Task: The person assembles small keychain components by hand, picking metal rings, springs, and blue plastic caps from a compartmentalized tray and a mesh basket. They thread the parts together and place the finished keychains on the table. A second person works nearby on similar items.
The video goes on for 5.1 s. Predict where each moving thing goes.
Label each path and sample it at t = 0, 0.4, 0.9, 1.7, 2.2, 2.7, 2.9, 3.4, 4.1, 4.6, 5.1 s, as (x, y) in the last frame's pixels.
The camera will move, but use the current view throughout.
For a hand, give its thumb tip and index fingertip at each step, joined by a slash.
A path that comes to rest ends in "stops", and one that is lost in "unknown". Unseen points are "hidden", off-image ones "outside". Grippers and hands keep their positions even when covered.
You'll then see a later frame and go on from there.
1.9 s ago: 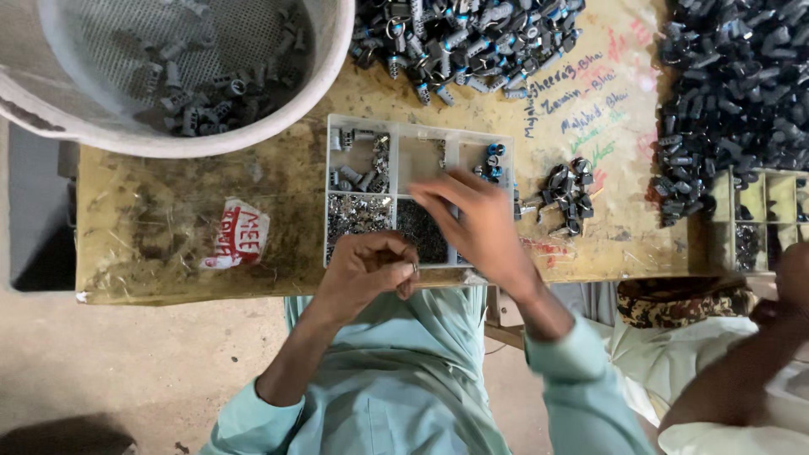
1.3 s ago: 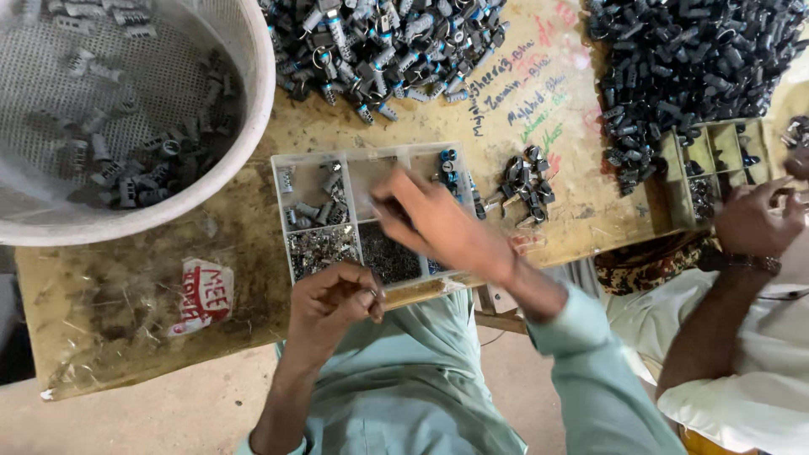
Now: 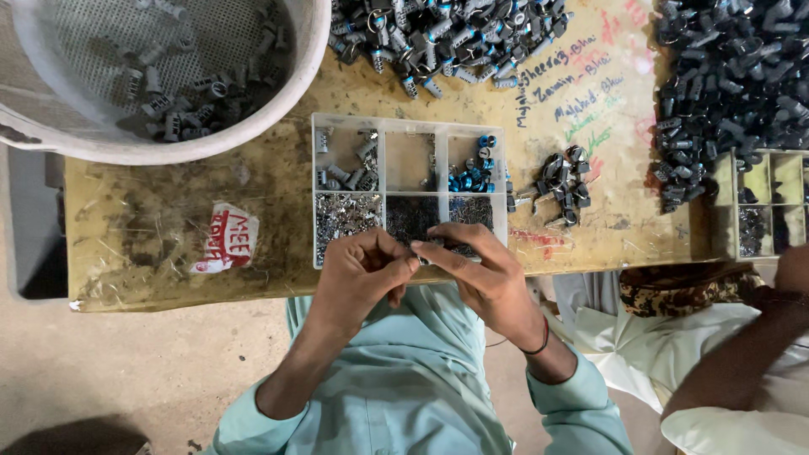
grey lock cylinder: (425, 257) (435, 256) (428, 289) (438, 269) (429, 285) (424, 284) (422, 281) (418, 278) (433, 319) hidden hidden
blue cap: hidden hidden hidden (447, 269) (434, 286) (432, 286) (430, 282) (426, 276) (444, 317) hidden hidden
black keys on ring with lock cylinder: (520, 200) (520, 200) (520, 200) (520, 200) (520, 200) (519, 223) (528, 214) (471, 262) (457, 334) hidden hidden
left hand: (412, 262)/(404, 266) (428, 277)/(422, 254) (421, 292)/(425, 280) (428, 291)/(438, 270) (430, 296)/(432, 257) (431, 294)/(434, 272) (425, 287)/(432, 267) (414, 286)/(421, 266) (408, 307)/(398, 315) (356, 270)/(351, 258) (345, 270)/(350, 250)
right hand: (450, 264)/(422, 245) (431, 266)/(427, 236) (490, 185)/(495, 179) (459, 275)/(444, 258) (441, 286)/(442, 262) (514, 238)/(523, 216) (524, 229)/(534, 207) (460, 279)/(486, 266) (448, 371)/(421, 302) (422, 275)/(422, 249) (418, 255)/(420, 246)

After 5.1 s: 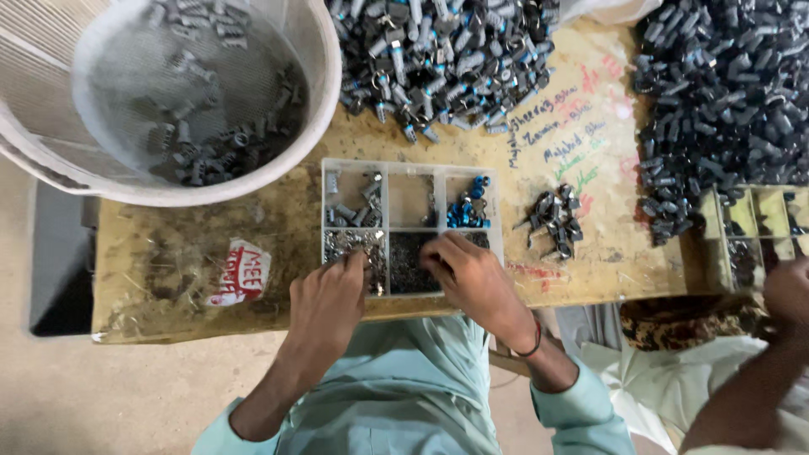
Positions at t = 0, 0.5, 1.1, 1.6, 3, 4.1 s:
left hand: (358, 281)/(362, 262) (376, 282)/(369, 272) (422, 290)/(427, 278) (416, 291)/(423, 281) (427, 280)/(432, 276) (397, 286)/(401, 287)
right hand: (427, 265)/(428, 256) (439, 263)/(436, 256) (440, 284)/(431, 288) (434, 290)/(427, 289) (444, 288)/(452, 279) (385, 212)/(379, 198)

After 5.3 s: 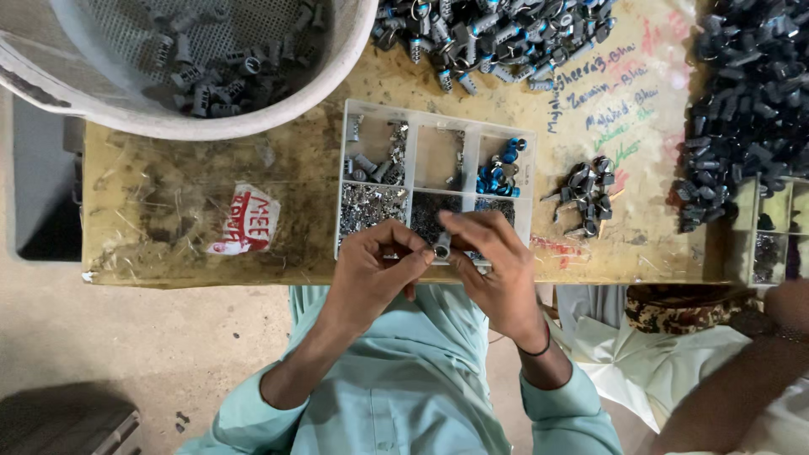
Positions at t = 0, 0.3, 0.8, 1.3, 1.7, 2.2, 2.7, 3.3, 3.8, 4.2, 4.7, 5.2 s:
grey lock cylinder: (442, 246) (440, 249) (435, 253) (426, 253) (438, 264) (440, 260) (445, 256) (426, 257) (438, 254) (441, 265) (543, 177) (543, 177)
blue cap: hidden hidden hidden hidden hidden (498, 163) (455, 252) (440, 259) (450, 256) (451, 267) (545, 189) (545, 189)
black keys on ring: hidden hidden hidden hidden hidden hidden hidden hidden (537, 241) (470, 263) (554, 204) (552, 214)
left hand: (427, 254)/(422, 257) (422, 253)/(420, 256) (425, 255)/(417, 261) (427, 262)/(426, 243) (440, 269)/(443, 255) (442, 264)/(445, 254) (439, 278)/(455, 260) (439, 264)/(447, 248) (450, 261)/(460, 243) (443, 276)/(455, 254) (392, 223)/(387, 208) (382, 233)/(378, 227)
right hand: (456, 255)/(448, 221) (452, 251)/(444, 230) (459, 254)/(443, 237) (476, 238)/(469, 217) (506, 177)/(513, 169) (511, 173)/(512, 162) (469, 250)/(472, 251) (516, 240)/(507, 223) (547, 235)/(541, 226) (485, 272)/(474, 243) (549, 228)/(555, 190) (444, 242)/(443, 219)

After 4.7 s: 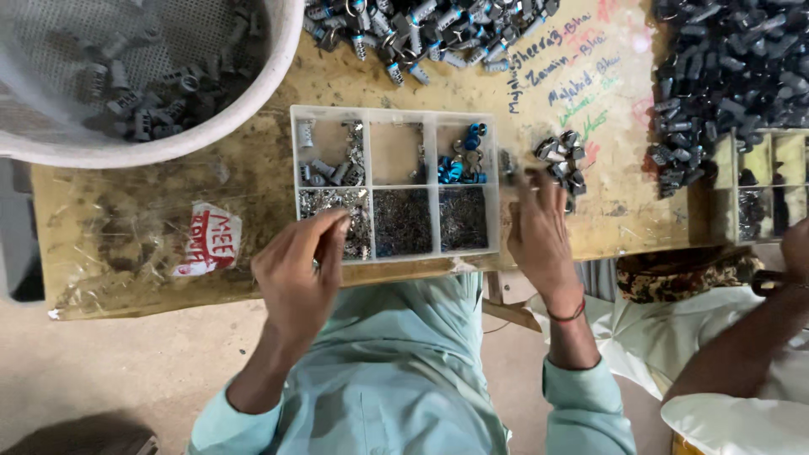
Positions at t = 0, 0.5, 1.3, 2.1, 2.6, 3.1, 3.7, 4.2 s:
left hand: (346, 223)/(339, 208) (342, 234)/(337, 228) (343, 246)/(341, 233) (376, 251)/(375, 240) (384, 255)/(384, 243) (386, 260)/(386, 242) (402, 261)/(405, 255) (396, 247)/(401, 243)
right hand: (516, 209)/(516, 170) (409, 236)/(404, 212) (413, 223)/(415, 210) (416, 248)/(412, 245) (408, 252)/(400, 256) (404, 258)/(405, 254) (413, 254)/(403, 235) (447, 231)/(449, 219)

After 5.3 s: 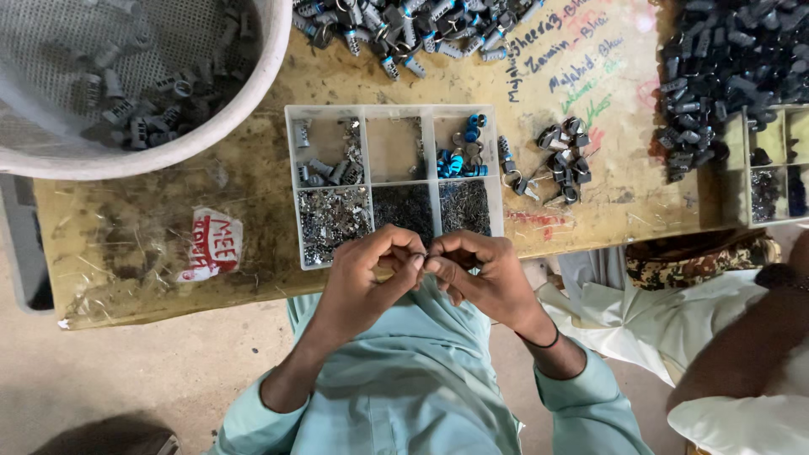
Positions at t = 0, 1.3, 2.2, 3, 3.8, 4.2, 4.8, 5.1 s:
black keys on ring: (520, 185) (520, 185) (520, 185) (520, 185) (520, 185) (520, 185) (520, 185) (526, 168)
grey lock cylinder: (302, 134) (381, 163) (412, 251) (399, 247) (400, 249) (401, 250) (405, 242) (405, 237)
blue cap: hidden hidden hidden (473, 125) (436, 203) (413, 249) (417, 241) (415, 236)
left hand: (417, 262)/(416, 252) (380, 244)/(384, 242) (405, 254)/(396, 258) (394, 251)/(396, 240) (387, 277)/(411, 246) (410, 253)/(409, 236) (410, 246)/(416, 230) (409, 245)/(413, 225)
right hand: (432, 265)/(433, 264) (374, 179)/(391, 161) (445, 264)/(409, 239) (479, 136)/(479, 127) (419, 264)/(428, 234) (532, 203)/(536, 175) (578, 171)/(583, 158) (512, 164)/(516, 148)

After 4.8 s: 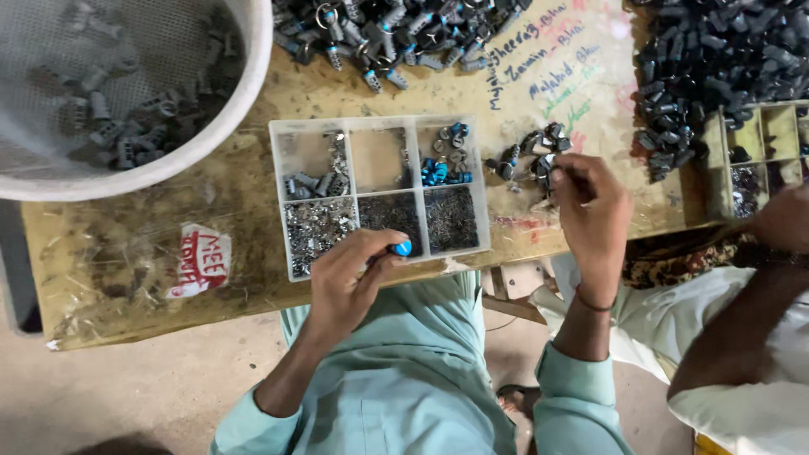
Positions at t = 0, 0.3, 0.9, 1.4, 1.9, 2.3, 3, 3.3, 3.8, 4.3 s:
black keys on ring: (504, 171) (508, 172) (421, 247) (486, 92) hidden hidden hidden hidden hidden hidden
left hand: (395, 253)/(400, 237) (395, 252)/(397, 232) (393, 271)/(404, 238) (368, 249)/(368, 221) (315, 253)/(327, 219) (323, 250)/(323, 235) (377, 232)/(381, 219) (390, 234)/(387, 223) stops
right hand: (558, 173)/(562, 161) (495, 169)/(497, 153) (441, 255)/(426, 227) (516, 134)/(507, 107) (410, 246)/(399, 218) (396, 238)/(394, 220) (405, 228)/(400, 220) (409, 226)/(403, 228) (402, 228)/(402, 220) (410, 234)/(399, 219)

